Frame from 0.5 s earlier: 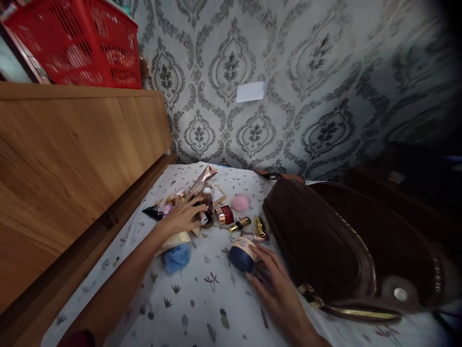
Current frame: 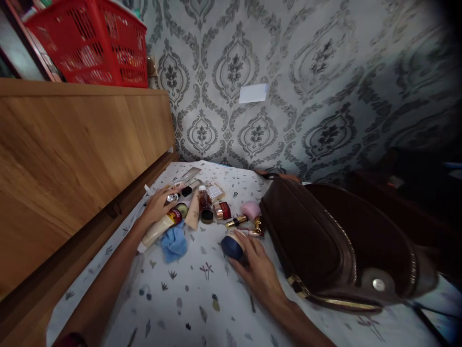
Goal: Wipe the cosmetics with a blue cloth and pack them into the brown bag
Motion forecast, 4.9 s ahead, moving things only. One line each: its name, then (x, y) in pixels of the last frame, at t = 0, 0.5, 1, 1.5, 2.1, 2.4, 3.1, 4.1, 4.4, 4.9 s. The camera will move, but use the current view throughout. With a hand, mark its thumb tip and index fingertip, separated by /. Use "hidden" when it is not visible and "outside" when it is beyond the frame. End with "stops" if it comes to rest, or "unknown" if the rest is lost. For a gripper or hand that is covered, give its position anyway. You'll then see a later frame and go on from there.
cream jar with navy lid: (233, 247) (229, 202) (223, 198) (214, 196) (214, 196) (214, 196) (234, 189) stops
pale yellow tube with white cap: (157, 230) (157, 230) (157, 230) (157, 230) (157, 230) (157, 230) (157, 230) (147, 220) (146, 218) (151, 232)
slim white tube: (149, 190) (141, 195) (141, 195) (141, 195) (141, 195) (141, 195) (141, 195) (141, 195) (141, 195) (158, 195)
left hand: (177, 201)/(180, 193) (169, 178)/(165, 176) (176, 183)/(175, 178) (180, 179)/(182, 173) (172, 177)/(175, 170) (196, 192)/(198, 178) (230, 193)/(237, 184) (178, 224)/(178, 209) (152, 215)/(156, 209) (153, 202)/(151, 196)
right hand: (233, 256)/(233, 232) (233, 197)/(232, 195) (222, 201)/(229, 189) (226, 206)/(224, 200) (235, 240)/(228, 232) (240, 245)/(234, 236) (244, 245)/(237, 235) stops

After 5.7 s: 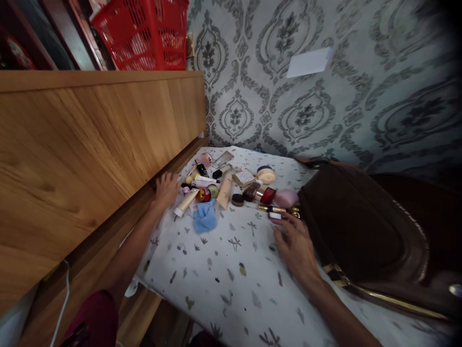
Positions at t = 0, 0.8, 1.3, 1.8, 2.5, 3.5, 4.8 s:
blue cloth: (204, 217) (219, 216) (221, 224) (223, 221) (208, 208) (224, 228) (222, 225)
gold jar with red lid: (203, 195) (214, 200) (222, 204) (221, 205) (220, 207) (232, 212) (240, 218)
gold lipstick case: (295, 213) (295, 213) (295, 213) (295, 213) hidden (267, 211) (252, 209)
left hand: (181, 181)/(180, 176) (222, 204)/(227, 196) (219, 213)/(224, 203) (227, 229)/(228, 213) (203, 204)/(204, 205) (220, 220)/(228, 207) (218, 217)/(226, 206)
right hand: (275, 227)/(270, 222) (269, 230)/(261, 226) (245, 238)/(237, 228) (241, 241)/(234, 230) (278, 229)/(275, 216) (265, 233)/(257, 226) (260, 198)/(266, 188)

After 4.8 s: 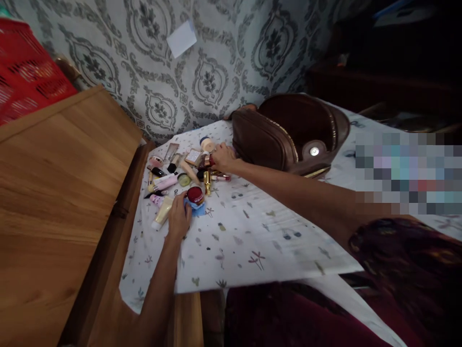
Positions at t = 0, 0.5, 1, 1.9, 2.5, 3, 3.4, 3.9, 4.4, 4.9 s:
blue cloth: (196, 207) (196, 208) (193, 207) (215, 200) (214, 206) (217, 198) (215, 195) (214, 214) (217, 199) (211, 195)
red jar with rose-gold lid: (210, 160) (213, 162) (225, 195) (226, 198) (226, 205) (229, 190) (231, 187) (226, 207) (231, 191) (227, 193)
left hand: (187, 204)/(188, 192) (191, 208)/(188, 192) (188, 201)/(190, 192) (218, 194)/(217, 190) (213, 191)/(219, 186) (225, 199)/(221, 179) (214, 196)/(213, 184) (213, 189)/(216, 193) (214, 189)/(217, 184) (212, 190)/(213, 186)
right hand: (212, 168)/(212, 157) (215, 170)/(213, 154) (221, 205)/(222, 187) (222, 209)/(217, 187) (225, 204)/(220, 198) (232, 185)/(229, 186) (232, 179)/(229, 185) (224, 219)/(216, 198) (227, 197)/(223, 181) (228, 199)/(221, 185)

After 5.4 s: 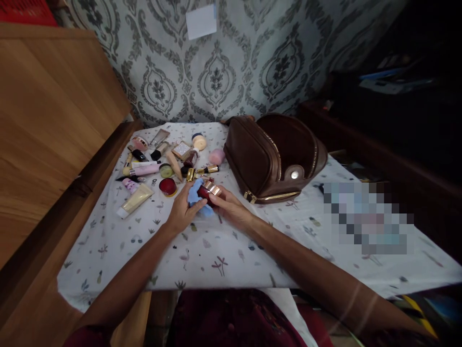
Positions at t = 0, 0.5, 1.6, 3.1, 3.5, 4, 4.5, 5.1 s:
blue cloth: (198, 196) (199, 196) (194, 194) (201, 205) (200, 208) (200, 212) (202, 212) (194, 213)
left hand: (206, 198)/(201, 184) (209, 202)/(209, 184) (199, 195)/(202, 180) (212, 200)/(208, 198) (202, 191)/(209, 200) (203, 195)/(205, 184) (203, 194)/(199, 180) (194, 193)/(190, 191)
right hand: (208, 194)/(207, 190) (209, 190)/(204, 187) (217, 183)/(207, 193) (209, 193)/(215, 180) (205, 199)/(215, 179) (206, 200)/(209, 180) (204, 203)/(208, 177) (202, 207)/(204, 180)

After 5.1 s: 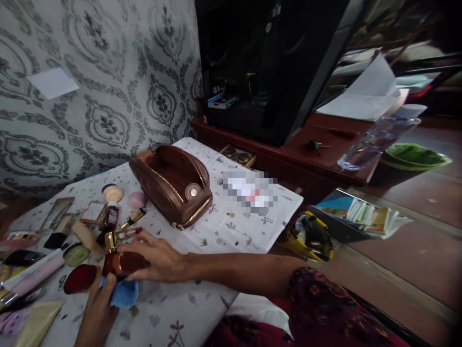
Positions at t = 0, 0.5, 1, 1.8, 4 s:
blue cloth: (123, 293) (118, 295) (115, 288) (110, 275) (110, 275)
red jar with rose-gold lid: (123, 264) (120, 263) (131, 234) (154, 149) hidden
right hand: (123, 283)/(116, 247) (119, 284)/(115, 246) (127, 245)/(136, 223) (152, 148)/(155, 146) (157, 181)/(157, 175)

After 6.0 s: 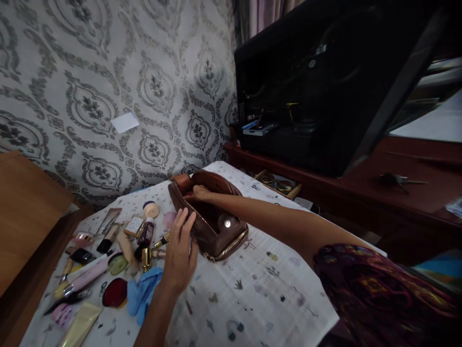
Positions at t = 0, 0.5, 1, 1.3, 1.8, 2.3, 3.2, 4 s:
round pink jar: (170, 220) (170, 220) (170, 220) (170, 220) (170, 220) (170, 220) (172, 218) (173, 233)
left hand: (190, 236)/(195, 212) (185, 242)/(189, 216) (145, 266)/(137, 252) (148, 272)/(137, 256) (141, 280)/(149, 256) (140, 275)/(145, 273) (172, 228)/(167, 219) (155, 267)/(165, 259)
right hand: (183, 193)/(186, 188) (174, 173)/(179, 187) (162, 270)/(161, 270) (165, 265)/(160, 249) (164, 259)/(160, 243) (162, 251)/(161, 239) (176, 239)/(174, 222) (161, 246)/(171, 228)

